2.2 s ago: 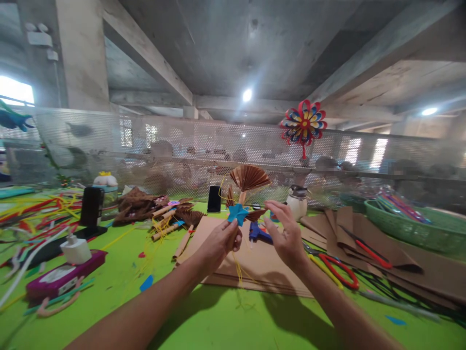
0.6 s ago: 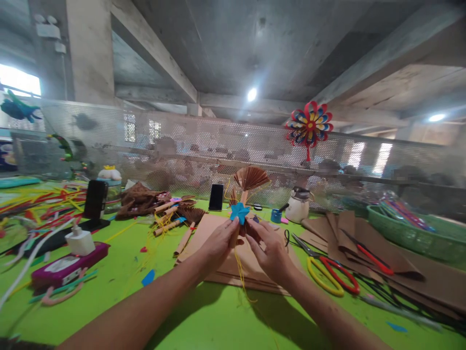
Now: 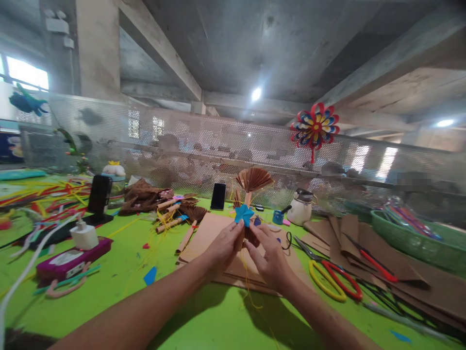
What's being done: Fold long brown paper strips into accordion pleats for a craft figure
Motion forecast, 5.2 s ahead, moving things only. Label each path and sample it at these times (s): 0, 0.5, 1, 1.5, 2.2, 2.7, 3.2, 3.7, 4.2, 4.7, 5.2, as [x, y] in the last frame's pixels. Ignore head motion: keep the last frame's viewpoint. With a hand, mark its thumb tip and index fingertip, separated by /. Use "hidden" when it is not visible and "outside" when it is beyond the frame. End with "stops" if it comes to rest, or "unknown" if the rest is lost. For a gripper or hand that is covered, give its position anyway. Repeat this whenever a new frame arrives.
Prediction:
pleated brown paper figure with blue star: [245, 209] [245, 207] [243, 205] [241, 202] [245, 216] [244, 216] [244, 218] [247, 216] [257, 211] [260, 211] [261, 211]
left hand: [245, 221]/[258, 223] [245, 220]/[257, 221] [241, 219]/[249, 222] [240, 217]/[244, 224] [236, 215]/[237, 210] [232, 215]/[230, 210] [227, 207]/[225, 204] [233, 211]/[231, 210] [244, 229]/[253, 217] [248, 227]/[252, 218] [251, 229]/[253, 217]
right hand: [250, 245]/[245, 226] [248, 244]/[243, 226] [263, 226]/[266, 213] [233, 253]/[231, 247] [238, 251]/[246, 264] [235, 252]/[239, 265] [234, 253]/[240, 266] [237, 250]/[241, 264] [243, 242]/[244, 256] stops

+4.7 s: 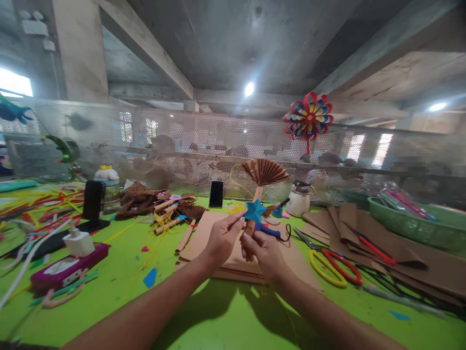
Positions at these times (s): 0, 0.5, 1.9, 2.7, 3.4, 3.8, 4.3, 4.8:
pleated brown paper figure with blue star: [256, 205] [257, 205] [248, 208] [238, 204] [247, 210] [250, 215] [234, 206] [218, 197]
left hand: [245, 222]/[249, 213] [248, 224]/[250, 212] [250, 229]/[255, 236] [240, 222]/[242, 227] [247, 228]/[250, 231] [252, 233]/[256, 236] [240, 222]/[242, 225] [225, 210]/[226, 216]
right hand: [244, 236]/[246, 249] [243, 236]/[245, 250] [243, 240]/[245, 250] [253, 230]/[254, 242] [265, 217]/[262, 220] [263, 220]/[260, 226] [238, 247]/[239, 254] [239, 248]/[239, 261]

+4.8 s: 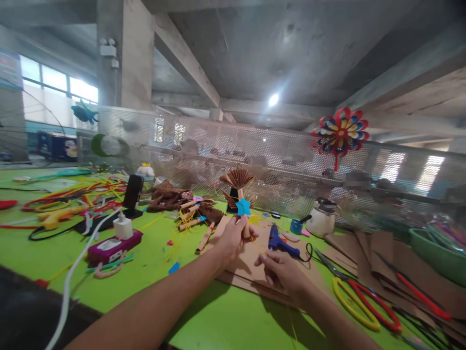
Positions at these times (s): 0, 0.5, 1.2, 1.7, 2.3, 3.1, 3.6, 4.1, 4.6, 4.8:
pleated brown paper figure with blue star: [242, 202] [276, 228] [287, 247] [287, 249] [286, 253] [280, 239] [281, 243] [277, 228] [286, 240] [287, 239]
left hand: [249, 216]/[248, 222] [271, 242]/[269, 247] [274, 256]/[272, 259] [271, 256]/[264, 262] [269, 258]/[270, 263] [265, 248]/[261, 253] [270, 255]/[271, 260] [272, 244]/[266, 250] [280, 253]/[276, 261] [279, 251]/[280, 262]
right hand: [259, 256]/[258, 269] [308, 220]/[304, 219] [316, 227]/[309, 220] [320, 230]/[316, 226] [326, 226]/[321, 225] [327, 214]/[321, 214] [311, 223]/[305, 217] [322, 215]/[310, 217] [288, 228]/[286, 235] [291, 229]/[289, 235]

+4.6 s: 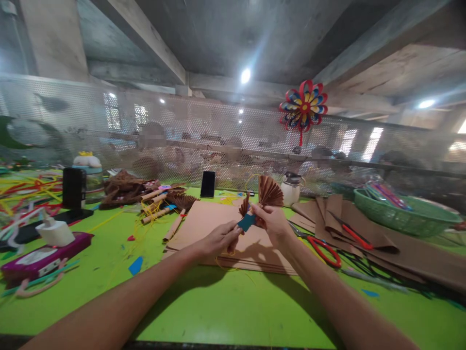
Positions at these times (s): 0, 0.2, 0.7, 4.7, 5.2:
pleated brown paper figure with blue star: [251, 217] [252, 216] [256, 213] [164, 187] [164, 187]
right hand: [253, 205]/[252, 212] [254, 206]/[254, 212] [256, 204]/[258, 211] [252, 215]/[254, 223] [318, 219]/[325, 214]

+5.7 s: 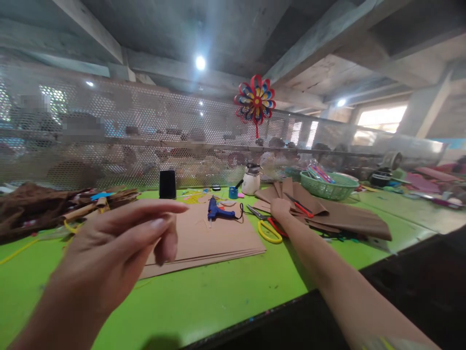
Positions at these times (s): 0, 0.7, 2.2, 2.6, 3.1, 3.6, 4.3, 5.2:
long brown paper strip: [275, 205] [233, 182] [189, 285] [203, 288] [199, 284] [204, 283] [213, 283] [202, 288]
right hand: [274, 204]/[273, 204] [209, 228]/[204, 226] [210, 224]/[212, 238] [212, 224]/[211, 225] [210, 228]/[205, 224] [211, 228]/[209, 224] [215, 225]/[213, 221] [211, 232]/[206, 228]

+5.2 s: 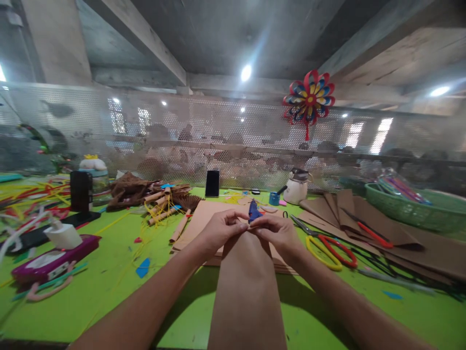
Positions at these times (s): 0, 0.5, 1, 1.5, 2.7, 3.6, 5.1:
long brown paper strip: [248, 289] [251, 284] [258, 284] [261, 282] [266, 284] [277, 281] [285, 280]
left hand: [249, 226]/[249, 221] [252, 225]/[250, 221] [253, 227]/[245, 235] [252, 226]/[248, 234] [253, 226]/[249, 234] [248, 227]/[248, 234] [246, 223]/[245, 231]
right hand: [257, 232]/[252, 227] [253, 225]/[255, 233] [255, 226]/[256, 232] [257, 224]/[261, 230] [255, 226]/[255, 230] [266, 215]/[262, 219] [263, 228]/[252, 214]

